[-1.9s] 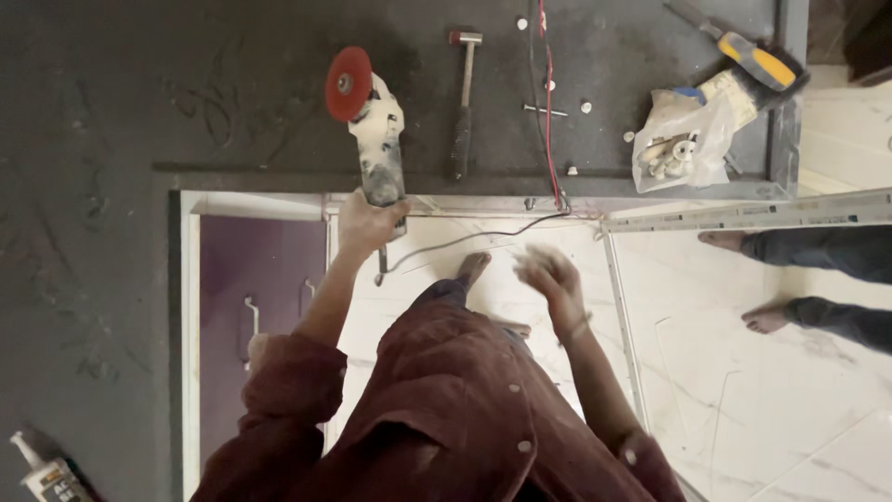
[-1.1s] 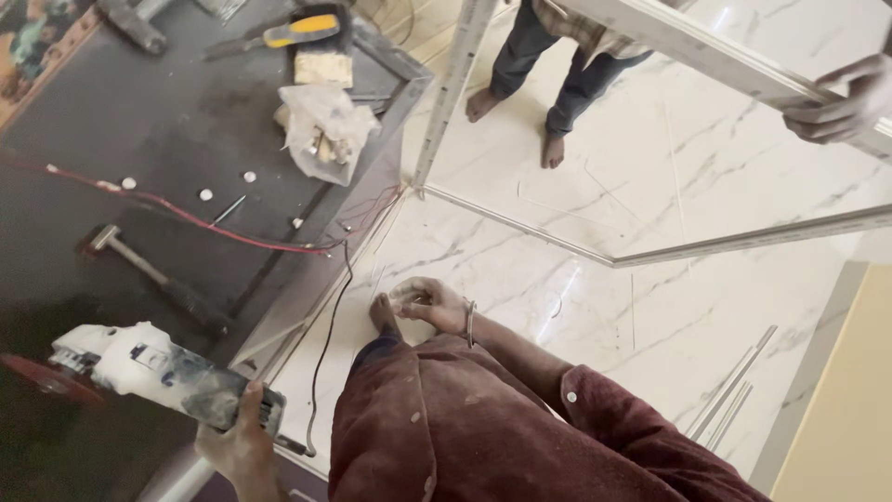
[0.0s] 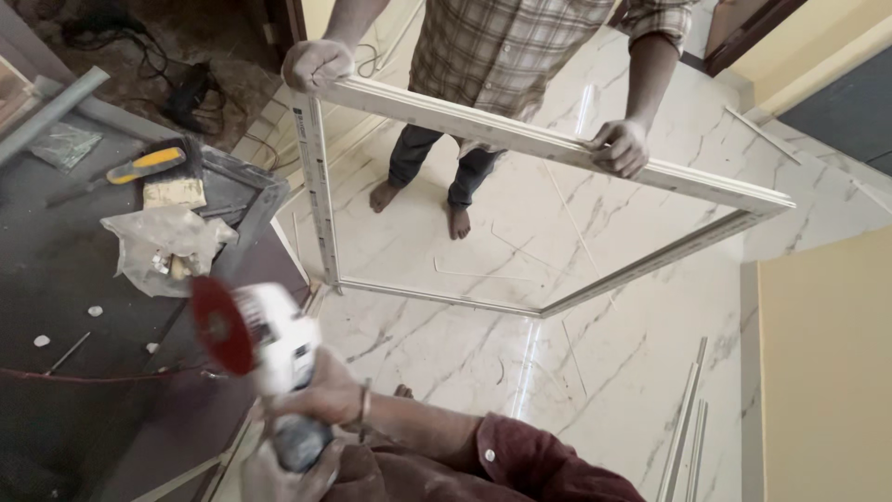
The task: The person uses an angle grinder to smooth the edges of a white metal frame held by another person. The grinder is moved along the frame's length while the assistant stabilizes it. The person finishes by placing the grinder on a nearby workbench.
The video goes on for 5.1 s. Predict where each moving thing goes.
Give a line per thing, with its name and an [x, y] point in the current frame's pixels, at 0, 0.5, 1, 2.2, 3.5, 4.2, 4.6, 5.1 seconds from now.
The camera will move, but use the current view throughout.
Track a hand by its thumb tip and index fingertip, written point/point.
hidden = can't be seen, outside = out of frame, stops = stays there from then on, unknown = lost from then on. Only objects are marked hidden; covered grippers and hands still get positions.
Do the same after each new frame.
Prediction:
white angle grinder with cutting disc: [279, 356] [427, 365] [546, 477] [547, 341] [379, 207] [326, 211] [317, 207] [313, 203]
left hand: [334, 440]/[293, 419] [405, 458]/[405, 440] outside [518, 440]/[496, 436] [399, 316]/[403, 282] [360, 308]/[379, 288] [344, 302]/[367, 275] [345, 298]/[367, 273]
right hand: [260, 409]/[255, 368] [421, 385]/[406, 356] [578, 498]/[539, 444] [573, 358]/[535, 328] [340, 244]/[348, 227] [302, 251]/[313, 233] [294, 244]/[306, 222] [290, 236]/[302, 215]

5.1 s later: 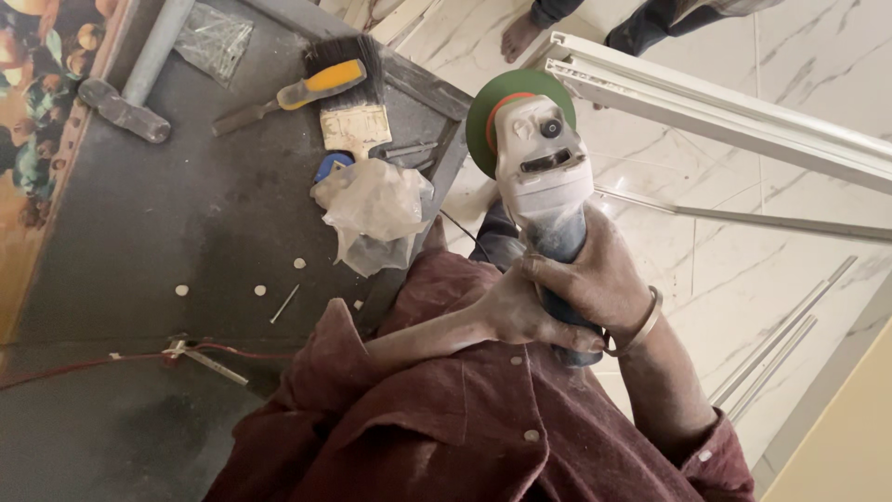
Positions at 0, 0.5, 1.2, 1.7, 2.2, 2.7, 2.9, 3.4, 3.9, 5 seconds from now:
white angle grinder with cutting disc: [546, 198] [541, 192] [547, 184] [549, 181] [550, 177] [548, 170] [550, 170] [540, 176] [522, 170] [532, 162]
left hand: [589, 348]/[592, 286] [586, 339]/[585, 285] [594, 332]/[591, 271] [593, 331]/[593, 267] [595, 326]/[596, 270] [595, 324]/[592, 275] [595, 330]/[593, 272] [583, 331]/[583, 272] [576, 321]/[575, 273] [576, 310]/[573, 266]
right hand: [529, 263]/[536, 222] [526, 254]/[529, 216] [531, 245]/[533, 212] [532, 244]/[536, 206] [532, 240]/[536, 198] [529, 236]/[535, 189] [531, 235]/[536, 197] [528, 238]/[528, 195] [511, 234]/[521, 177] [517, 219]/[522, 172]

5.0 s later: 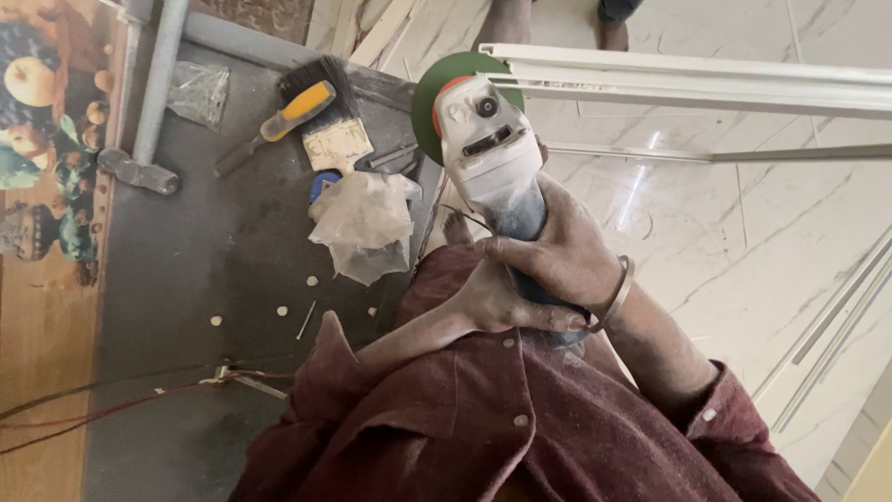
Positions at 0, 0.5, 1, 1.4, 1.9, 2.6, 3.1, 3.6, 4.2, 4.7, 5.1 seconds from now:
white angle grinder with cutting disc: [500, 179] [505, 170] [508, 168] [510, 166] [517, 164] [522, 163] [525, 162] [522, 162] [525, 159] [527, 162] [530, 164]
left hand: [568, 324]/[567, 273] [569, 321]/[571, 271] [570, 320]/[574, 264] [571, 321]/[576, 263] [576, 322]/[579, 268] [580, 320]/[582, 276] [585, 326]/[583, 263] [588, 323]/[586, 282] stops
right hand: [486, 245]/[489, 193] [485, 237]/[491, 190] [489, 235]/[497, 190] [492, 234]/[499, 190] [498, 233]/[508, 187] [504, 232]/[510, 184] [511, 229]/[515, 184] [512, 228]/[516, 185] [510, 225]/[514, 186] [509, 228]/[516, 188] [512, 230]/[520, 193]

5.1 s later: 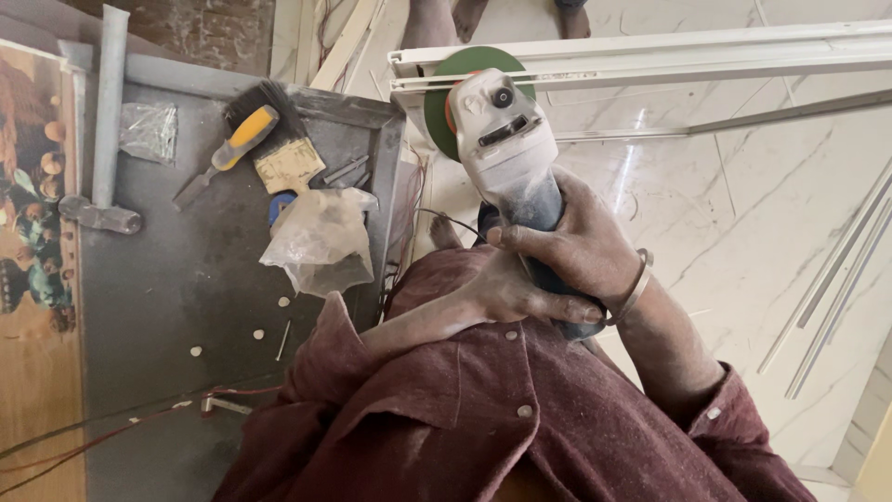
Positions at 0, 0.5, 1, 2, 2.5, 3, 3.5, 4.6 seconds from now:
white angle grinder with cutting disc: [511, 167] [516, 166] [524, 161] [532, 163] [536, 159] [543, 159] [553, 138] [552, 143]
left hand: [586, 318]/[581, 277] [587, 321]/[582, 285] [585, 328]/[582, 291] [563, 336]/[564, 293] [564, 334]/[564, 290] [585, 326]/[585, 280] [596, 315]/[599, 264] [613, 288]/[620, 260]
right hand: [499, 235]/[504, 197] [503, 232]/[505, 195] [511, 226]/[511, 183] [523, 229]/[520, 186] [528, 224]/[524, 181] [527, 224]/[530, 186] [537, 206]/[540, 171] [553, 205]/[547, 156]

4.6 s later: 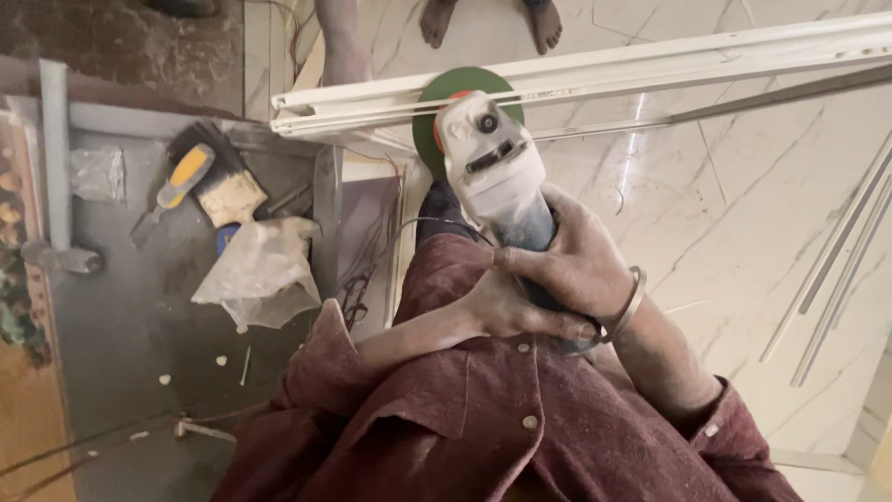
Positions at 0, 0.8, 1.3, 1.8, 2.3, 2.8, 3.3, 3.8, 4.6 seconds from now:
white angle grinder with cutting disc: [505, 188] [505, 200] [506, 203] [511, 197] [509, 198] [516, 196] [520, 196] stops
left hand: [569, 328]/[579, 298] [572, 332]/[586, 314] [572, 336]/[586, 317] [576, 335]/[588, 315] [576, 334]/[585, 308] [580, 338]/[586, 297] [584, 336]/[589, 294] [581, 336]/[589, 291] [565, 286]/[590, 281]
right hand: [499, 255]/[496, 204] [491, 265]/[501, 217] [501, 264]/[508, 218] [508, 260]/[510, 213] [503, 262]/[506, 211] [511, 261]/[511, 211] [513, 260]/[514, 212] [517, 259]/[517, 211] [522, 260]/[522, 216]

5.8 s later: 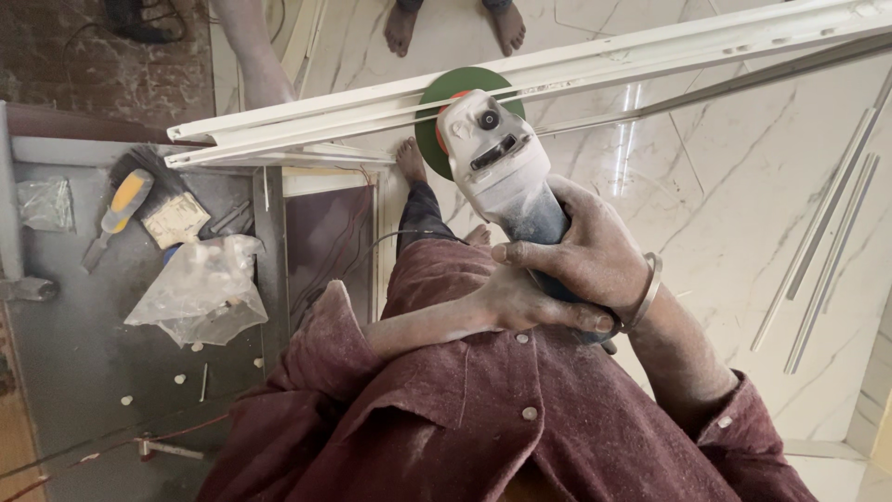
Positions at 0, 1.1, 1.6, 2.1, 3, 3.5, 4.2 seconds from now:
white angle grinder with cutting disc: [509, 185] [513, 185] [517, 183] [525, 180] [533, 180] [548, 176] [616, 157]
left hand: [595, 326]/[590, 277] [600, 322]/[598, 279] [600, 317]/[601, 274] [600, 317]/[602, 263] [602, 312]/[603, 257] [611, 319]/[610, 264] [637, 322]/[645, 272]
right hand: [508, 254]/[509, 204] [517, 248]/[514, 202] [523, 247]/[518, 200] [519, 245]/[522, 197] [522, 239]/[526, 200] [534, 238]/[542, 202] [581, 223]/[590, 193]

